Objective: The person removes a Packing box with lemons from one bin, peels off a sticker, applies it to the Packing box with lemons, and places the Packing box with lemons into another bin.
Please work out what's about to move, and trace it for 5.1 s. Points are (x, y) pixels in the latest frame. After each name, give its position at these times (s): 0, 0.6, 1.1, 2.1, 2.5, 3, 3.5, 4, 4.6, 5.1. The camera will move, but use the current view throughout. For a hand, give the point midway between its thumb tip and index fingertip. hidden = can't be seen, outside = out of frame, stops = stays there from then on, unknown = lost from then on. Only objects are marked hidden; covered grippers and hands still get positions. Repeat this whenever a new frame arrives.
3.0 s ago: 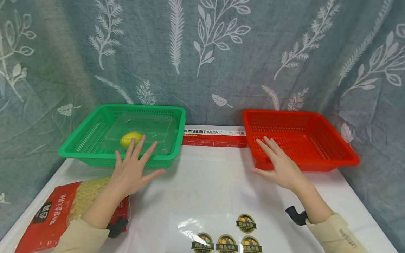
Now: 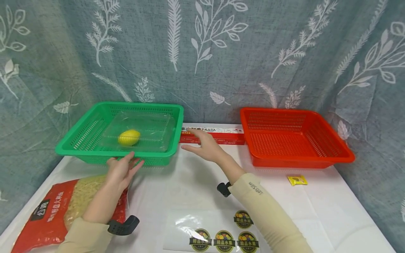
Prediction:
right hand: (177, 137) (167, 136) (155, 136) (140, 135) (143, 133) (146, 132) unknown

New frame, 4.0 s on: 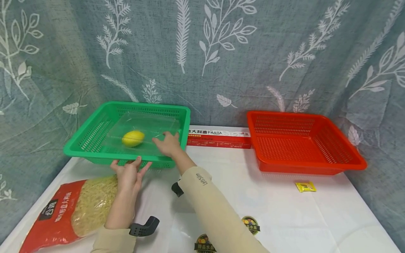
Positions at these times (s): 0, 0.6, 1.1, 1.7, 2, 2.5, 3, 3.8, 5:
clear plastic box with lemon: (143, 131) (141, 133) (141, 133) (139, 132) (138, 131) (137, 128) (143, 125) (171, 132) (216, 154)
right hand: (153, 135) (150, 138) (151, 137) (151, 135) (153, 133) (159, 129) (168, 126) (199, 132) (244, 159)

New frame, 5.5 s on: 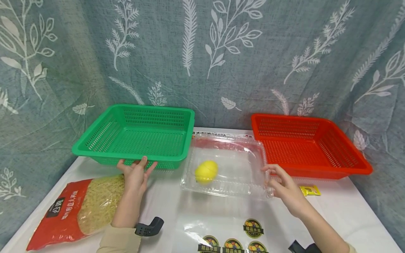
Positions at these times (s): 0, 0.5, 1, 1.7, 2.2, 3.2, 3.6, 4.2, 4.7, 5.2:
clear plastic box with lemon: (226, 167) (224, 174) stops
left hand: (130, 155) (130, 156) (130, 155) (130, 155) (130, 154) (153, 169) (170, 185) (203, 214) (215, 224) (219, 224)
right hand: (255, 173) (252, 180) (250, 184) (248, 181) (247, 180) (255, 185) (257, 191) (255, 207) (249, 215) (245, 218)

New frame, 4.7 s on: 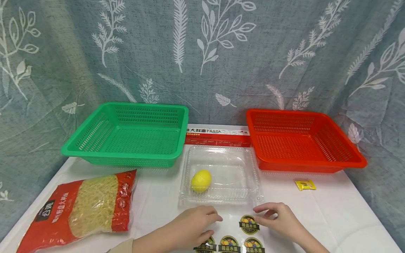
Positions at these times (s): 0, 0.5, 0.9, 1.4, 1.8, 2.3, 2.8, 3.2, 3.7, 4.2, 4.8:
round black and gold fruit sticker: (249, 224) (249, 224) (249, 224) (248, 225) (248, 226) (250, 228) (251, 224) (248, 223) (241, 219) (235, 207) (228, 190)
left hand: (209, 224) (214, 223) (215, 223) (215, 226) (216, 226) (216, 226) (214, 225) (221, 216) (224, 214) (217, 203) (212, 188)
right hand: (244, 213) (240, 216) (238, 219) (239, 217) (239, 217) (243, 217) (246, 215) (241, 213) (235, 210) (233, 200) (228, 191)

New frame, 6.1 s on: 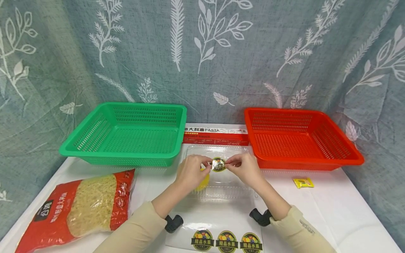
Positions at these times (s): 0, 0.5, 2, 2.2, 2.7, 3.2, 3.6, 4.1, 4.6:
left hand: (204, 163) (205, 165) (194, 165) (190, 164) (187, 166) (183, 166) (181, 165) stops
right hand: (217, 164) (217, 166) (228, 165) (230, 165) (238, 168) (250, 169) (261, 168) (277, 167) (289, 164)

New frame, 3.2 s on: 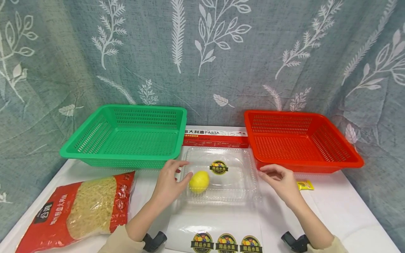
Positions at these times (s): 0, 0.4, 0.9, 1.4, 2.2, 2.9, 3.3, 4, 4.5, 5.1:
clear plastic box with lemon: (218, 175) (218, 175) (218, 175) (218, 175) (220, 174) (220, 175) (221, 176) (236, 159) (257, 145) (274, 133)
round black and gold fruit sticker: (218, 167) (218, 167) (218, 167) (218, 167) (219, 166) (219, 168) (220, 167) (236, 149) (255, 135) (271, 123)
left hand: (183, 167) (181, 166) (181, 165) (182, 164) (182, 163) (181, 163) (179, 161) (194, 145) (214, 132) (232, 122)
right hand: (250, 171) (262, 169) (277, 168) (290, 166) (310, 159) (312, 159) stops

